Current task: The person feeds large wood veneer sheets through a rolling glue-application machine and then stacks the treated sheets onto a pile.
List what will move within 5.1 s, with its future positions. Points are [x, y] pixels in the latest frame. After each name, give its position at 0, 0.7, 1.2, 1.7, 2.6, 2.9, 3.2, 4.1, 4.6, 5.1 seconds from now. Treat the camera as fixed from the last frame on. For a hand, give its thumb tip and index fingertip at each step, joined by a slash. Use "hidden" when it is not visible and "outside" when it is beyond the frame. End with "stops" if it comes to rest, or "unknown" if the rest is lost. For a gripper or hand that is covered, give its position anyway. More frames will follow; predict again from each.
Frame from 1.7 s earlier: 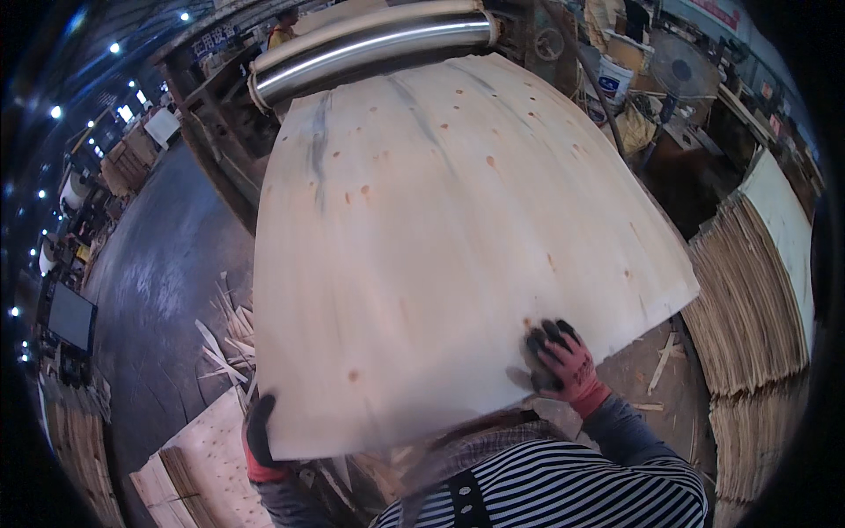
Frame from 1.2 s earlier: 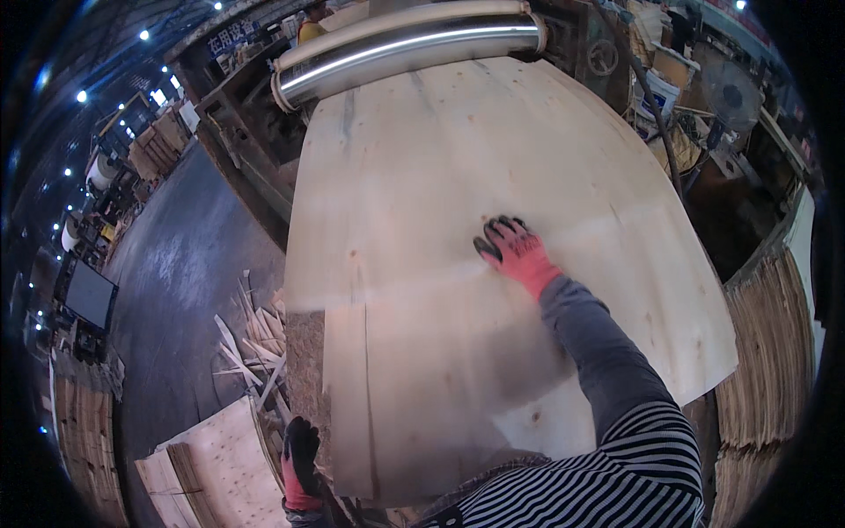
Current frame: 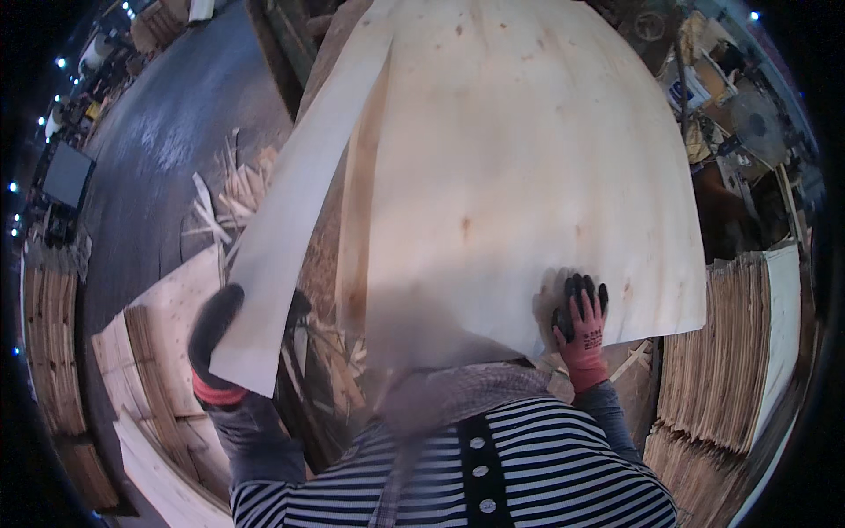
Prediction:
veneer sheet with a split edge strip: [502, 145] [521, 106] [578, 138] [534, 32] outside hidden hidden hidden hidden hidden
yellowish veneer sheet with small knots: hidden hidden hidden [519, 234] [519, 234] [484, 170] [474, 134] [480, 2] hidden hidden
veneer sheet with a large oval knot: hidden hidden hidden hidden hidden hidden hidden [498, 167] [506, 167] [510, 81]
left hand: [233, 317]/[237, 287] [280, 305]/[299, 300] [238, 278]/[265, 280] [276, 237]/[288, 220] [331, 284]/[329, 265] [307, 263]/[317, 248] [240, 337]/[230, 307] [338, 289]/[332, 272] [305, 244]/[310, 226] [271, 248]/[311, 238]
right hand: [553, 333]/[571, 292] [545, 349]/[550, 315] [568, 343]/[579, 304] [554, 176]/[558, 141] [578, 258]/[605, 231] [548, 343]/[577, 304] [594, 338]/[608, 306] [597, 211]/[621, 183] [538, 315]/[566, 270] [562, 219]/[568, 176]

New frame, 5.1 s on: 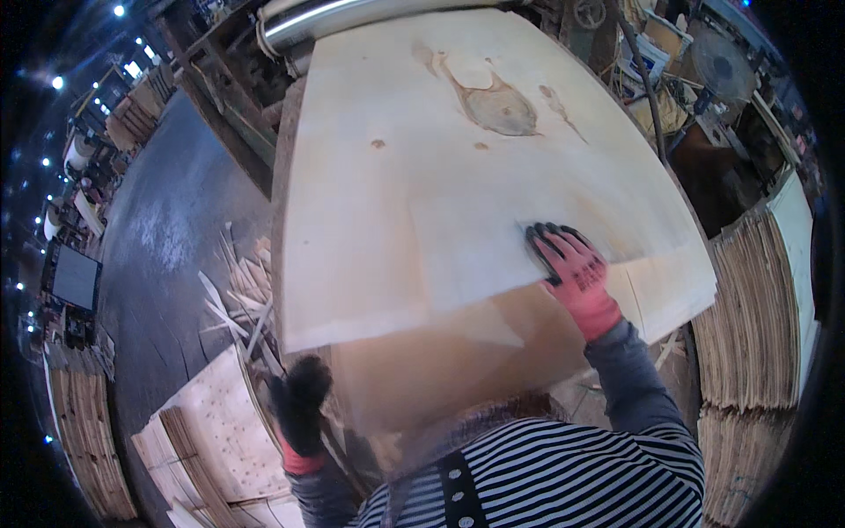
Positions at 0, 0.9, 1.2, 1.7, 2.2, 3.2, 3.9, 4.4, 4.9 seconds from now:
veneer sheet with a large oval knot: [456, 152] [470, 48] hidden hidden hidden hidden hidden hidden hidden
veneer sheet with a long brown streak: [475, 356] [475, 356] [475, 356] [450, 264] [406, 227] [398, 61] hidden hidden hidden
veneer sheet with a tapered brown streak: hidden hidden hidden hidden hidden [459, 225] [410, 297] [445, 96] [416, 44]
left hand: [273, 379]/[306, 359] [342, 387]/[330, 367] [353, 373]/[336, 349] [343, 377]/[339, 350] [270, 389]/[262, 320] [342, 374]/[336, 354] [249, 441]/[243, 409] [330, 377]/[312, 356] [336, 385]/[323, 363]
right hand: [543, 283]/[539, 239] [567, 313]/[586, 280] [530, 379]/[548, 332] [590, 329]/[603, 292] [594, 351]/[596, 320] [567, 317]/[582, 277] [615, 387]/[624, 359] [525, 195]/[522, 158] [533, 324]/[549, 265]

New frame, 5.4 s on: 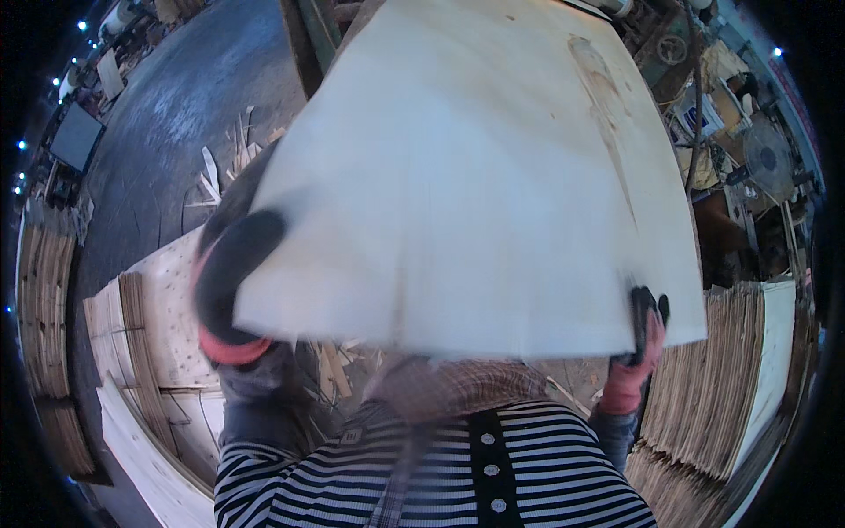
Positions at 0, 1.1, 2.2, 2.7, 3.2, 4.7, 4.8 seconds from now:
veneer sheet with a tapered brown streak: [482, 165] outside hidden hidden hidden hidden hidden
veneer sheet with a short brown streak: hidden [523, 146] [521, 50] [514, 3] hidden hidden hidden
pale veneer sheet with two tiny knots: hidden hidden [518, 241] [518, 241] [521, 138] outside outside
left hand: [273, 225]/[289, 147] [351, 282]/[329, 257] [277, 227]/[296, 210] [345, 289]/[325, 267] [368, 258]/[362, 223] [357, 271]/[337, 233] [370, 268]/[355, 220]
right hand: [611, 342]/[647, 308] [538, 235]/[563, 188] [544, 177]/[558, 149] [520, 210]/[543, 169] [525, 346]/[555, 298] [556, 304]/[582, 267] [545, 323]/[571, 281]

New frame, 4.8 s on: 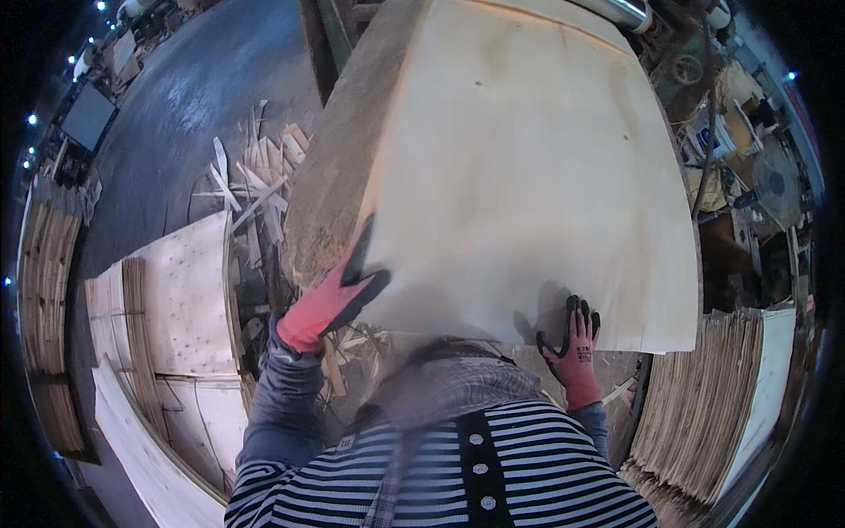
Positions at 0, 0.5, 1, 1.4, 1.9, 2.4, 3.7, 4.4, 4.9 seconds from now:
pale veneer sheet with two tiny knots: [528, 165] [518, 139] [549, 43] outside outside hidden hidden hidden hidden
plain pale veneer sheet: hidden hidden [521, 223] [521, 223] [542, 178] [534, 96] hidden hidden hidden
veneer sheet with reddish knots and a streak: hidden hidden hidden hidden hidden [520, 273] [517, 164] [544, 113] [582, 167]
left hand: [377, 275]/[365, 225] [256, 275]/[266, 229] [358, 277]/[332, 240] [347, 271]/[327, 249] [397, 356]/[385, 268] [344, 270]/[326, 235] [280, 305]/[294, 254] [319, 262]/[325, 252] [293, 287]/[266, 253]
right hand: [544, 341]/[574, 303] [576, 351]/[596, 319] [548, 144]/[562, 118] [548, 243]/[574, 211] [571, 360]/[599, 338] [558, 239]/[564, 200] [564, 365]/[583, 336] [522, 310]/[528, 279] [519, 365]/[567, 331]

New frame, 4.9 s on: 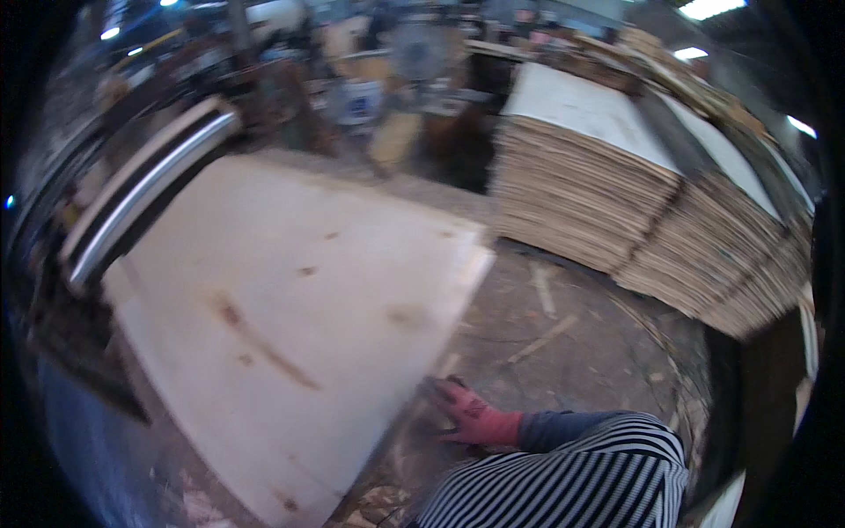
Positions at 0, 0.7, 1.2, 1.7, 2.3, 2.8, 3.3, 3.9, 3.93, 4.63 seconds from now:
bundle of knotty veneer sheets: [726, 158] [726, 158] [726, 158] [722, 143] [739, 148] [739, 170] [738, 175] [723, 214] [724, 212] [699, 209]
left hand: outside [541, 284]/[531, 274] [604, 204]/[597, 203] [669, 153]/[661, 153] [707, 131]/[708, 142] [689, 166]/[689, 152] [699, 191]/[700, 177] [645, 250]/[636, 230] [653, 250]/[647, 226] [663, 306]/[655, 291]
right hand: [436, 438]/[426, 387] [619, 307]/[637, 283] [663, 217]/[680, 206] [700, 181]/[711, 161] [710, 154]/[716, 143] [711, 177]/[711, 170] [717, 205]/[718, 197] [726, 292]/[736, 280] [725, 294]/[735, 281] [694, 317]/[701, 311]

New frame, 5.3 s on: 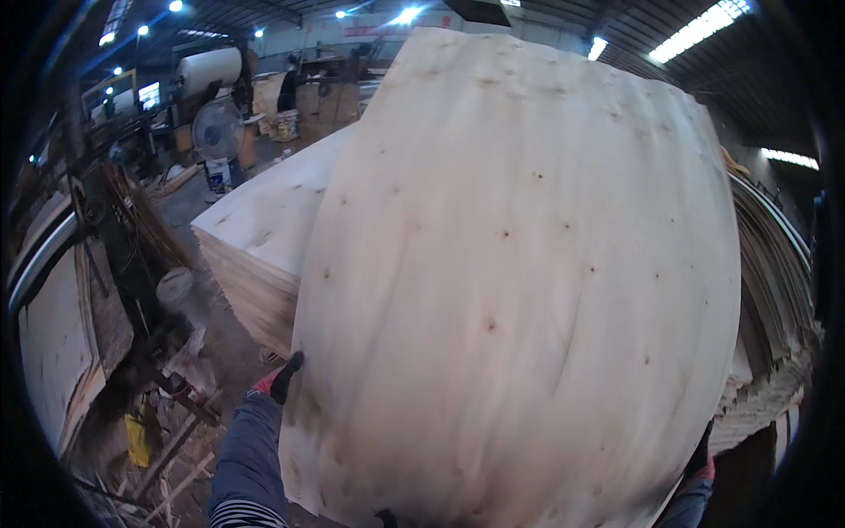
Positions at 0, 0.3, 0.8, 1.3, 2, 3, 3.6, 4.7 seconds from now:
bundle of knotty veneer sheets: [522, 277] [510, 277] [384, 374] hidden hidden hidden hidden hidden
left hand: [297, 358]/[298, 359] [295, 376]/[304, 375] [189, 488]/[207, 479] unknown
right hand: [712, 439]/[700, 435] [711, 412]/[700, 410] [704, 426]/[692, 417] [519, 469]/[489, 447] [100, 310]/[105, 293] [80, 410]/[71, 383] [75, 454]/[63, 417] [85, 461]/[76, 435]

